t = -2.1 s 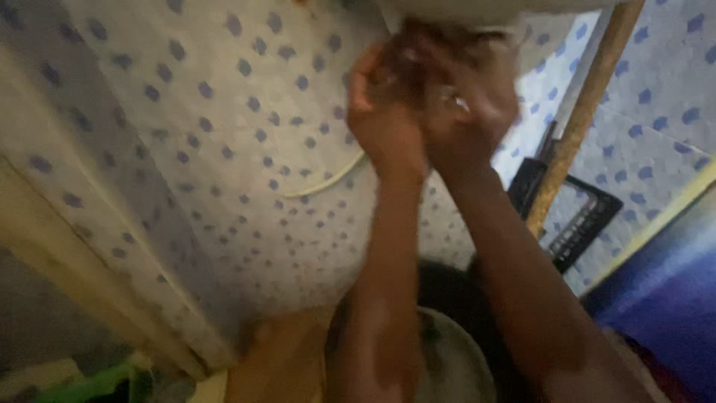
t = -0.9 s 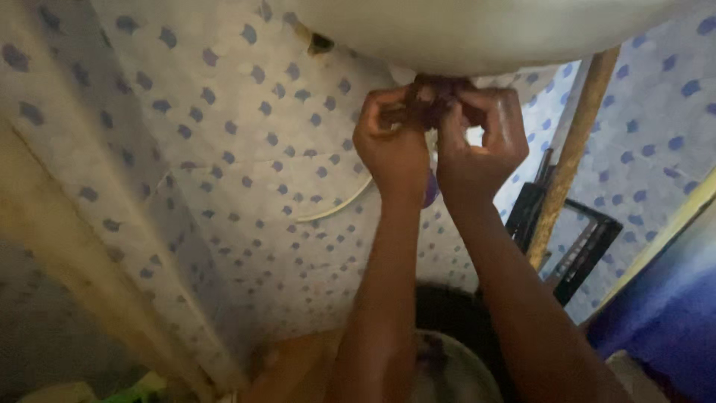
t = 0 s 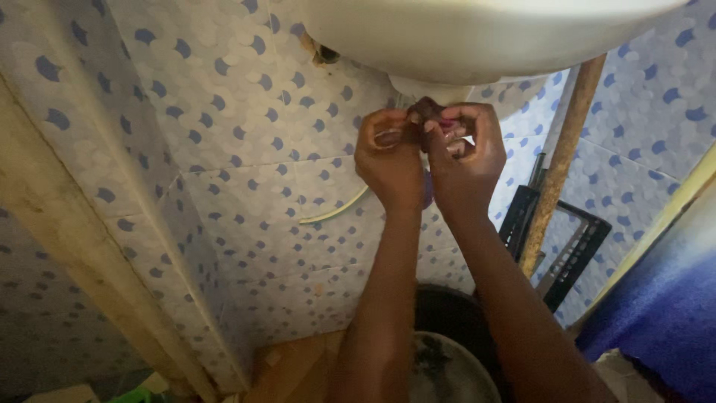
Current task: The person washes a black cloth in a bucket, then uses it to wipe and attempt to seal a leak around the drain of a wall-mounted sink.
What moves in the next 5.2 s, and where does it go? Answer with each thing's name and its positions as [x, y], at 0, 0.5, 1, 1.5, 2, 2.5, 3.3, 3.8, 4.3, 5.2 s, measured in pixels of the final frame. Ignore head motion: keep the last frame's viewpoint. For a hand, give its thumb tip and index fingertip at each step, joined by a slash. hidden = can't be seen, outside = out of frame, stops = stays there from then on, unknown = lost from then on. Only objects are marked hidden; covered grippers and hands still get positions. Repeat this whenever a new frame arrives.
purple and pink scrubbing pad: [431, 119] [434, 122] [434, 130] [435, 131] [430, 128] [432, 126] [448, 136] [446, 122] [431, 123] [418, 131]
left hand: [416, 118]/[402, 117] [413, 120]/[417, 116] [432, 134]/[429, 125] [429, 119]/[432, 121] [436, 133]/[437, 131] [432, 129]/[423, 119] [414, 132]/[421, 128] [423, 120]/[414, 115] [418, 121]/[410, 112] [413, 126]/[411, 126]
right hand: [435, 121]/[447, 119] [426, 115]/[440, 114] [459, 146]/[440, 130] [472, 129]/[456, 131] [439, 150]/[426, 157] [444, 141]/[436, 134] [463, 134]/[472, 128] [432, 122]/[453, 131] [429, 120]/[453, 126] [434, 125]/[452, 137]

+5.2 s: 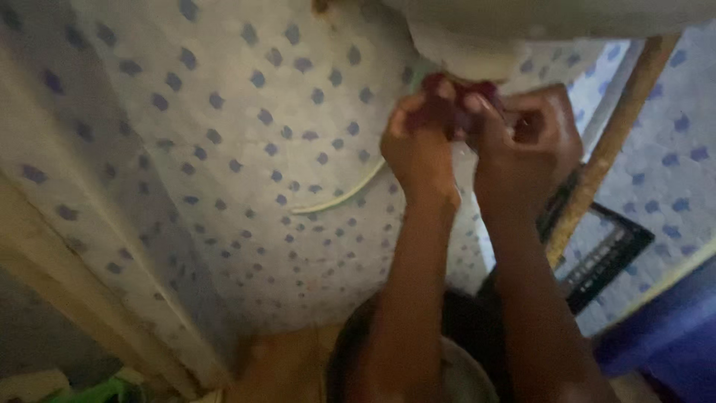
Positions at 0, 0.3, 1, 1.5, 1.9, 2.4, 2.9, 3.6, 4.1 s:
purple and pink scrubbing pad: [450, 105] [449, 82] [461, 97] [457, 90] [474, 101] [505, 126] [471, 124] [460, 114] [451, 104]
left hand: [441, 97]/[437, 98] [435, 81]/[436, 77] [429, 85]/[440, 84] [423, 76]/[434, 75] [447, 109]/[443, 96] [492, 142]/[473, 98] [455, 93]/[443, 89] [426, 83]/[441, 54] [424, 74]/[438, 53]
right hand: [477, 97]/[500, 116] [466, 94]/[490, 115] [476, 93]/[494, 102] [466, 86]/[485, 99] [491, 112]/[518, 103] [574, 95]/[556, 93] [486, 97]/[514, 84] [473, 97]/[501, 106] [456, 83]/[479, 94]

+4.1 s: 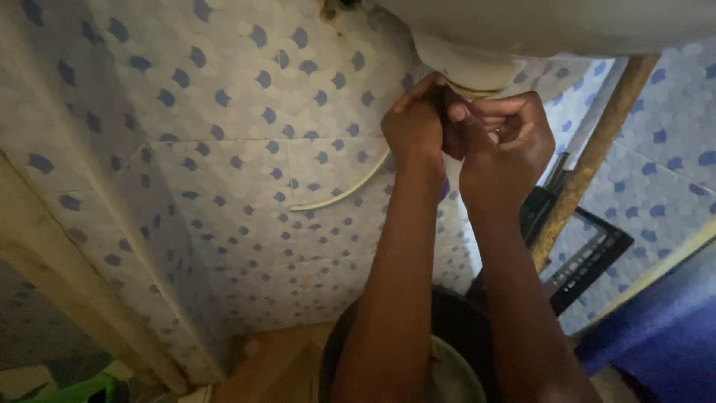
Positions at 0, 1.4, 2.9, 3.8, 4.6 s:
purple and pink scrubbing pad: [453, 125] [464, 133] [469, 130] stops
left hand: [428, 97]/[441, 78] [433, 101]/[434, 94] [436, 97]/[443, 85] [443, 107]/[438, 109] [435, 115]/[448, 98]
right hand: [460, 108]/[480, 118] [479, 115]/[499, 123] [489, 114]/[502, 126] [500, 104]/[496, 100] [506, 115]/[508, 112]

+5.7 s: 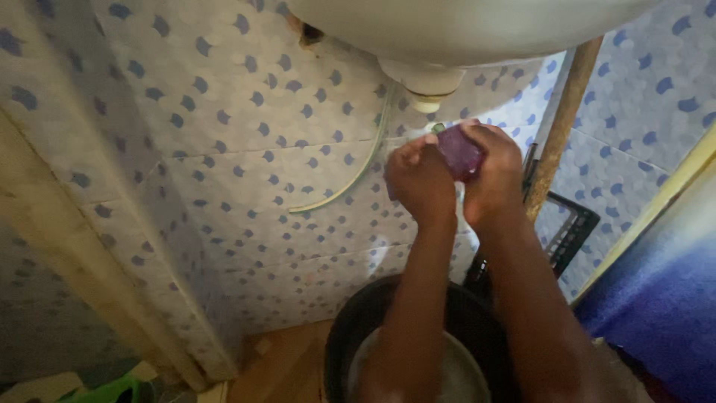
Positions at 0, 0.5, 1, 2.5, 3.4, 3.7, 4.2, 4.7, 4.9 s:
purple and pink scrubbing pad: [459, 151] [454, 118] [443, 102] [462, 93] [450, 101] [453, 89] [467, 102] [470, 98] [467, 94]
left hand: [433, 138]/[430, 148] [419, 110]/[407, 92] [420, 117]/[416, 92] [424, 105]/[413, 87] [424, 107]/[412, 89] [427, 111]/[414, 95] [430, 122]/[422, 101] [452, 111]/[451, 112] [461, 113]/[439, 138]
right hand: [472, 127]/[469, 124] [477, 94]/[462, 100] [448, 108]/[441, 106] [470, 63]/[443, 68] [463, 75]/[441, 81] [464, 92]/[442, 94] [485, 90]/[459, 93] [492, 78]/[468, 71] [483, 108]/[458, 84]

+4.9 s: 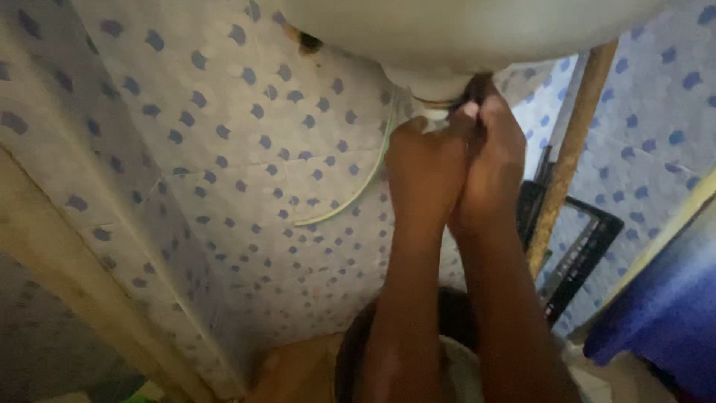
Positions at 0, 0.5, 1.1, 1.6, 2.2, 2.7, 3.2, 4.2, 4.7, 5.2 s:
purple and pink scrubbing pad: [474, 92] [454, 97] [469, 80] [467, 93] [387, 77] [404, 89] [476, 92] [398, 97] [406, 104] [457, 96]
left hand: [468, 113]/[444, 141] [437, 101]/[424, 104] [458, 101]/[449, 95] [446, 83]/[401, 92] [411, 104]/[403, 99] [399, 92]/[408, 84] [412, 93]/[422, 77] [389, 102]/[401, 89] [399, 105]/[403, 99] [405, 100]/[405, 83]
right hand: [492, 107]/[463, 81] [472, 122]/[451, 109] [477, 103]/[455, 113] [478, 77]/[459, 86] [454, 57]/[428, 47] [475, 75]/[455, 59] [504, 65]/[472, 62] [465, 71]/[442, 66] [469, 77]/[445, 71] [478, 62]/[458, 56]

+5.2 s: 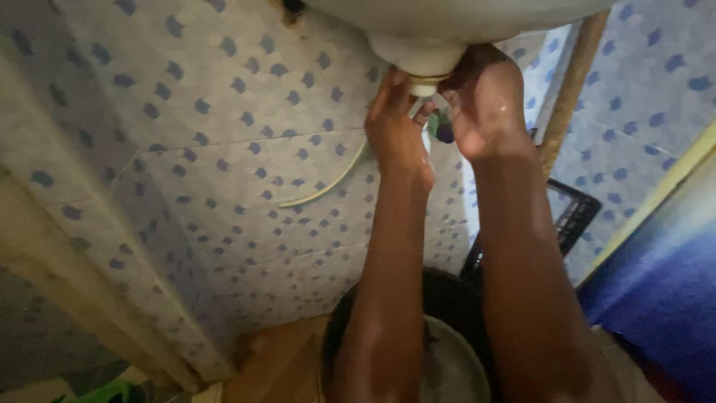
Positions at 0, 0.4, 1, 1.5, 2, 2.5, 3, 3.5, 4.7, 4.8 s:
purple and pink scrubbing pad: [454, 76] [395, 74] [406, 65] [382, 67] [461, 73] [400, 61] [399, 72] [472, 61] [376, 41] [371, 33]
left hand: [400, 80]/[399, 62] [420, 84]/[375, 47] [434, 80]/[388, 46] [382, 67]/[395, 57] [409, 66]/[392, 52] [428, 62]/[383, 36] [421, 57]/[397, 42] [417, 47]/[417, 46] [388, 61]/[396, 43] [382, 47]/[387, 25]
right hand: [477, 40]/[456, 34] [477, 54]/[450, 43] [478, 50]/[451, 49] [459, 54]/[417, 40] [478, 38]/[450, 25] [487, 45]/[456, 26] [467, 53]/[454, 46] [498, 35]/[475, 35] [410, 71]/[434, 33] [408, 73]/[430, 40]

